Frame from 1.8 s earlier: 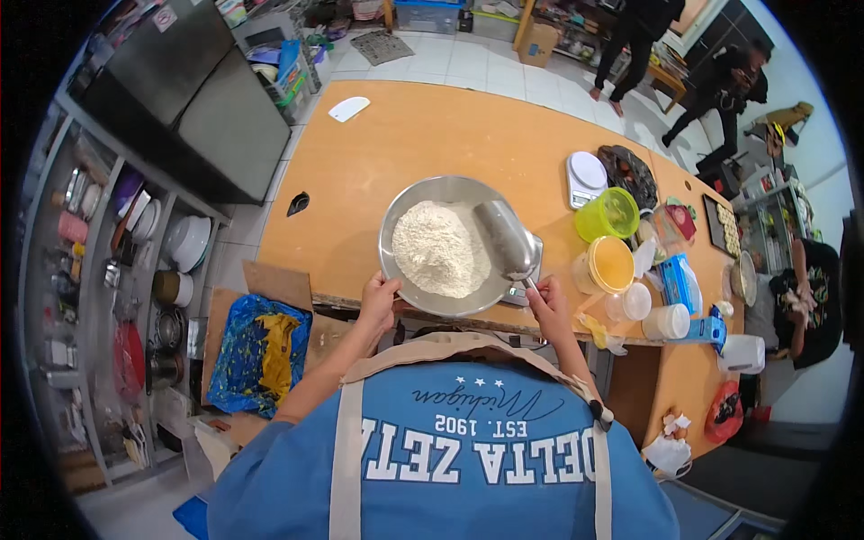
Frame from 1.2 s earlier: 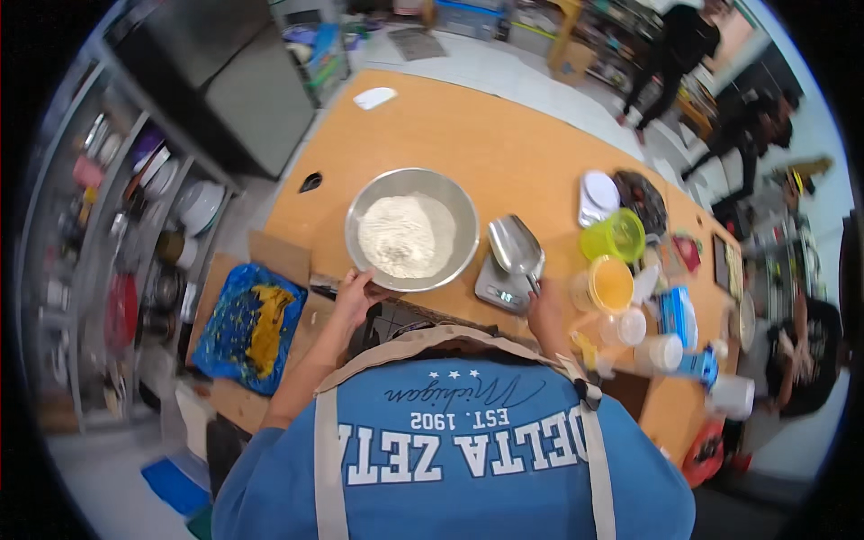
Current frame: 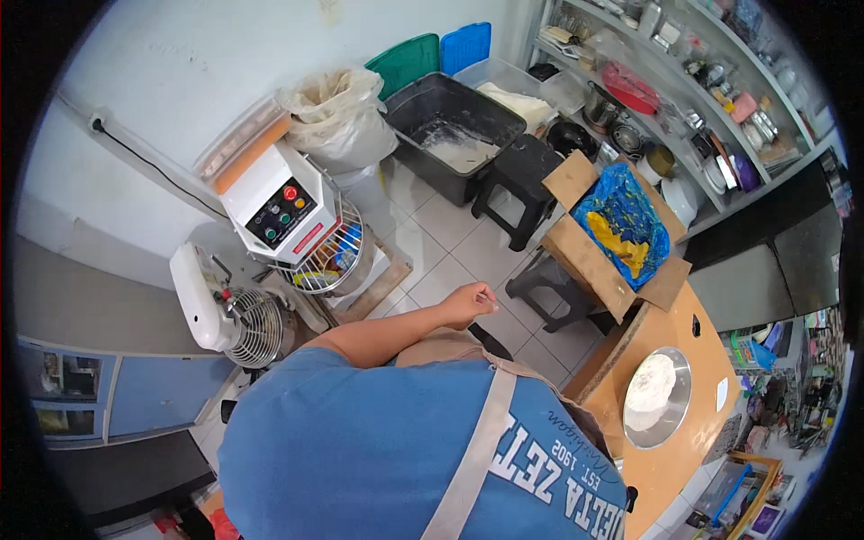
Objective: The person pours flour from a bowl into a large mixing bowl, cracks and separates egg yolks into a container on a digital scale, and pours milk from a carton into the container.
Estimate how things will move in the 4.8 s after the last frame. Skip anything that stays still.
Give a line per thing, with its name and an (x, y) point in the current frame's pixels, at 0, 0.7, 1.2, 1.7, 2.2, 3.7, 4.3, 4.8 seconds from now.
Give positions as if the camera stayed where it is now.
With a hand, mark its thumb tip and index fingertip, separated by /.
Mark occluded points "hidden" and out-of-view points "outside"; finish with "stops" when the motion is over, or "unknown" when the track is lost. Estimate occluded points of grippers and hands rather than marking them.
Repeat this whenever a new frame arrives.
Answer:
shallow stainless steel bowl: (657, 397) (657, 397) (657, 397) (657, 397) (657, 397) (655, 383) (722, 295) (731, 393)
large deep metal mixing bowl: hidden (540, 414) (513, 410) (498, 408) (507, 389) (655, 498) (683, 415) (703, 410)
left hand: (496, 308)/(491, 297) (511, 326)/(512, 315) (465, 323)/(479, 313) (408, 286)/(416, 273) (415, 293)/(426, 281) (633, 342)/(637, 341) (693, 234)/(698, 232) (736, 332)/(740, 334)

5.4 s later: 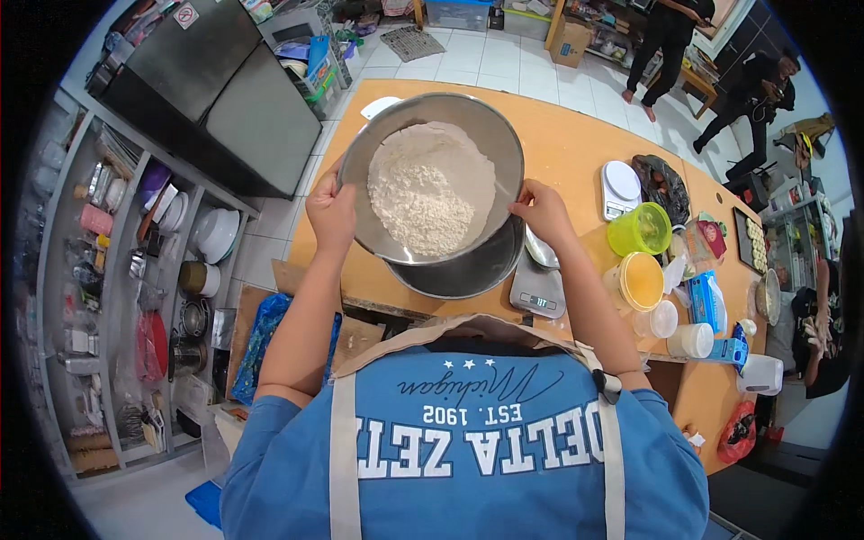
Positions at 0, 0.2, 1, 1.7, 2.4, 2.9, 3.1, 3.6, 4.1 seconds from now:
shallow stainless steel bowl: (431, 178) (436, 181) (444, 184) (452, 180) (456, 169) (459, 168) (458, 177) (463, 171) (465, 171)
metal flour scoop: (540, 250) (540, 250) (549, 246) (596, 229) (521, 221) (520, 205) (514, 218) (524, 215) (516, 220)
left hand: (348, 182)/(351, 179) (352, 184)/(354, 176) (357, 191)/(357, 198) (362, 194)/(346, 211) (369, 190)/(355, 210) (375, 195)/(354, 217) (376, 195)/(351, 224) (374, 193)/(346, 227) (374, 196)/(346, 230)
right hand: (512, 204)/(522, 201) (513, 212)/(527, 206) (555, 269)/(573, 264) (601, 269)/(604, 273) (559, 265)/(565, 245) (543, 236)/(544, 216) (538, 238)/(538, 219) (544, 239)/(544, 220) (533, 239)/(533, 221)

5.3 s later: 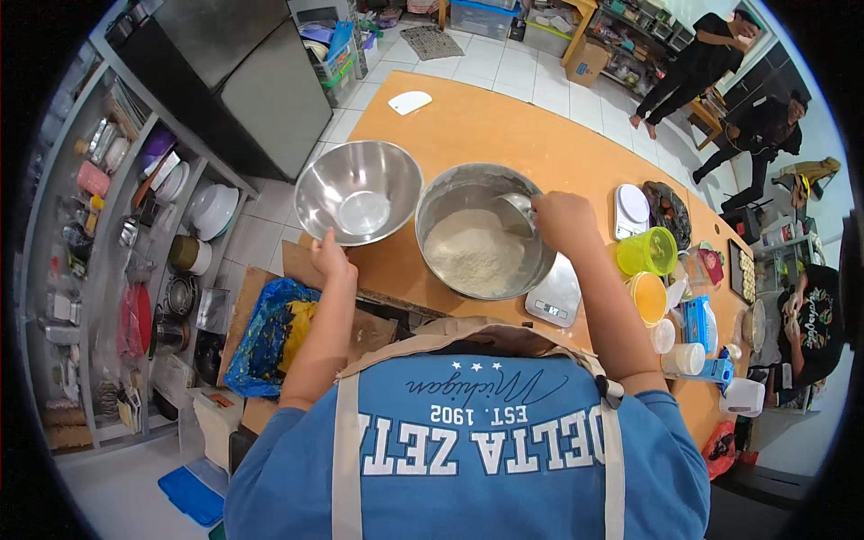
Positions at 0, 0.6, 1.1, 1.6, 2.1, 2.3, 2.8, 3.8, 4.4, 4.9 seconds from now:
metal flour scoop: (514, 213) (490, 219) (508, 254) (466, 239) (508, 223) (506, 207) (508, 214) (515, 206) (510, 232) (491, 207)
large deep metal mixing bowl: (485, 231) (485, 231) (484, 233) (484, 238) (483, 240) (488, 239) (488, 239) (493, 241) (497, 244) (491, 241)
left hand: (333, 220)/(330, 220) (358, 235)/(361, 246) (415, 243)/(406, 229) (425, 265)/(414, 225) (424, 251)/(417, 216) (424, 241)/(420, 210) (422, 237)/(419, 208) (427, 226)/(431, 203) (457, 185)/(462, 173) (420, 242)/(415, 213)
right hand: (548, 215)/(551, 215) (524, 220)/(527, 210) (531, 244)/(534, 243) (488, 248)/(487, 264) (543, 231)/(547, 225) (536, 220)/(536, 216) (539, 228)/(538, 225) (552, 233)/(544, 215) (546, 244)/(535, 229) (529, 218)/(515, 207)

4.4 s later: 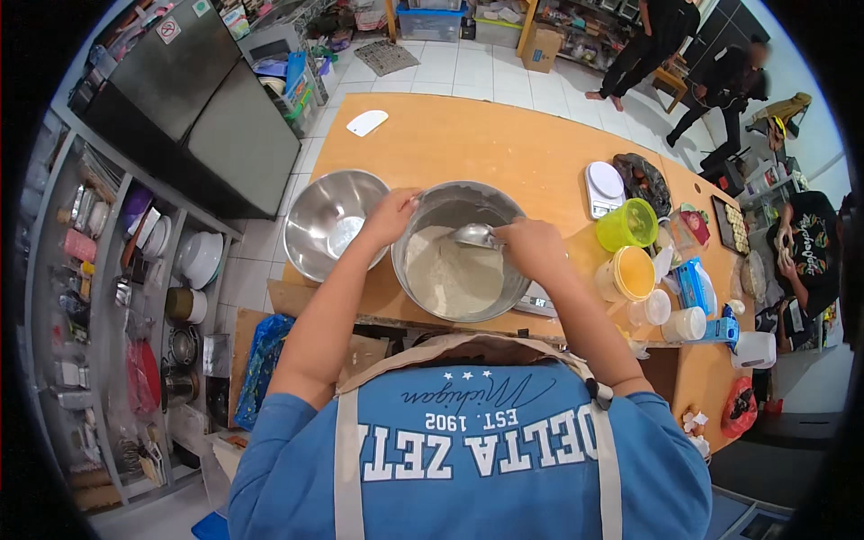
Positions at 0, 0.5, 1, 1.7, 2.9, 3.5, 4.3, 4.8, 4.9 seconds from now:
metal flour scoop: (475, 236) (453, 215) (467, 226) (454, 216) (507, 245) (521, 234) (523, 227) (563, 214) (564, 215)
large deep metal mixing bowl: (462, 251) (451, 252) (457, 251) (461, 252) (475, 245) (476, 246) (475, 245) (472, 210) (470, 201)
left hand: (415, 200)/(419, 186) (391, 262)/(381, 235) (411, 209)/(409, 199) (416, 208)/(417, 200) (415, 252)/(408, 233) (415, 251)/(408, 233) (408, 252)/(402, 229) (405, 235)/(394, 216) (405, 228)/(392, 212)
right hand: (513, 240)/(499, 228) (492, 218)/(476, 210) (513, 225)/(498, 222) (492, 228)/(486, 222) (533, 254)/(536, 248) (560, 276)/(571, 266) (558, 277)/(558, 271) (563, 245)/(565, 256) (563, 242)/(564, 253)

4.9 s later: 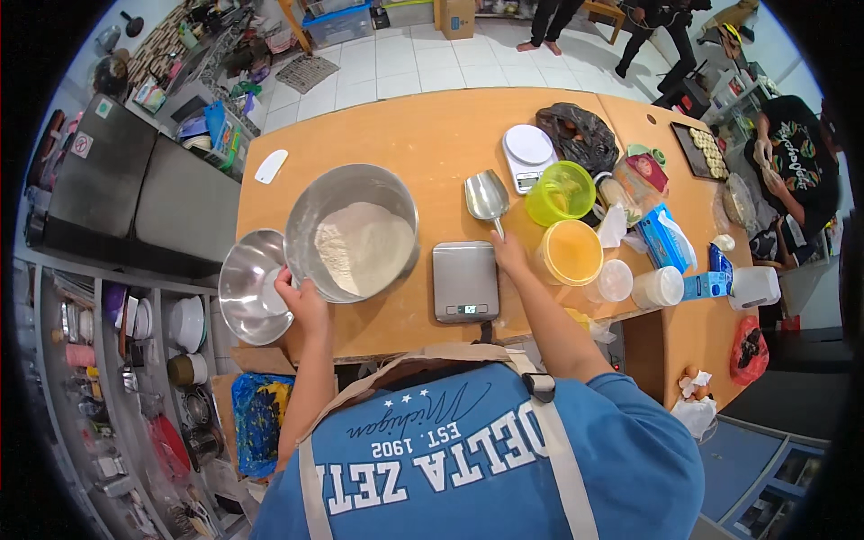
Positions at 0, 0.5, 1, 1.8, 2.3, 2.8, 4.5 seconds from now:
large deep metal mixing bowl: (352, 234) (345, 202) stops
lime green plastic container: (560, 193) (560, 193) (560, 193) (465, 261) (467, 267) stops
left hand: (308, 275)/(292, 263) (304, 248)/(288, 243) (296, 242)/(281, 250) (305, 344)/(285, 335) (297, 359)/(277, 349) (301, 365)/(280, 355) (342, 343)/(313, 330)
right hand: (492, 228)/(499, 238) (497, 277)/(502, 252) (584, 195)/(588, 208) (496, 247)/(504, 258) (508, 273)/(515, 273) (460, 328)/(460, 300) (561, 264)/(561, 254)

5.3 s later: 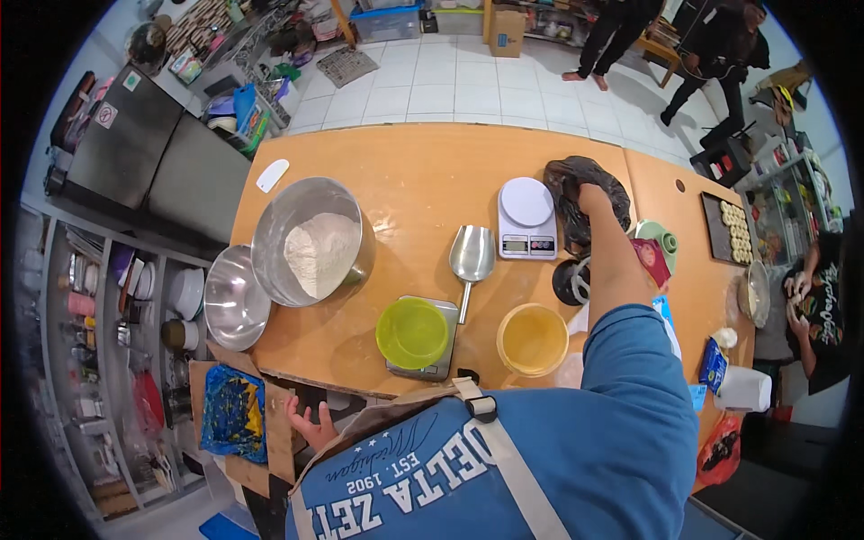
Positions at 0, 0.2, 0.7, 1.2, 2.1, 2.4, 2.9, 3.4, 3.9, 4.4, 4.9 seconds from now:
brown egg: hidden hidden hidden hidden (390, 324) (378, 324) (405, 324) (400, 320) (404, 321) stops
brown egg: hidden hidden hidden hidden (425, 336) (443, 347) (408, 365) (435, 338) stops
left hand: (320, 401)/(295, 394) (323, 403)/(297, 398) (325, 396)/(297, 389) (325, 406)/(297, 401) (396, 327)/(398, 303) (388, 330)/(391, 310) (408, 338)/(410, 301) (405, 338)/(407, 300) (407, 338)/(412, 302) (403, 338)/(416, 302) (405, 327)/(418, 300)
right hand: (580, 191)/(579, 189) (573, 196)/(575, 192) (563, 187)/(565, 184) (554, 182)/(562, 182) (395, 349)/(411, 319) (458, 330)/(448, 321) (388, 360)/(414, 338) (444, 328)/(439, 318) (412, 336)/(434, 315) (411, 333)/(426, 310) (407, 336)/(427, 311)

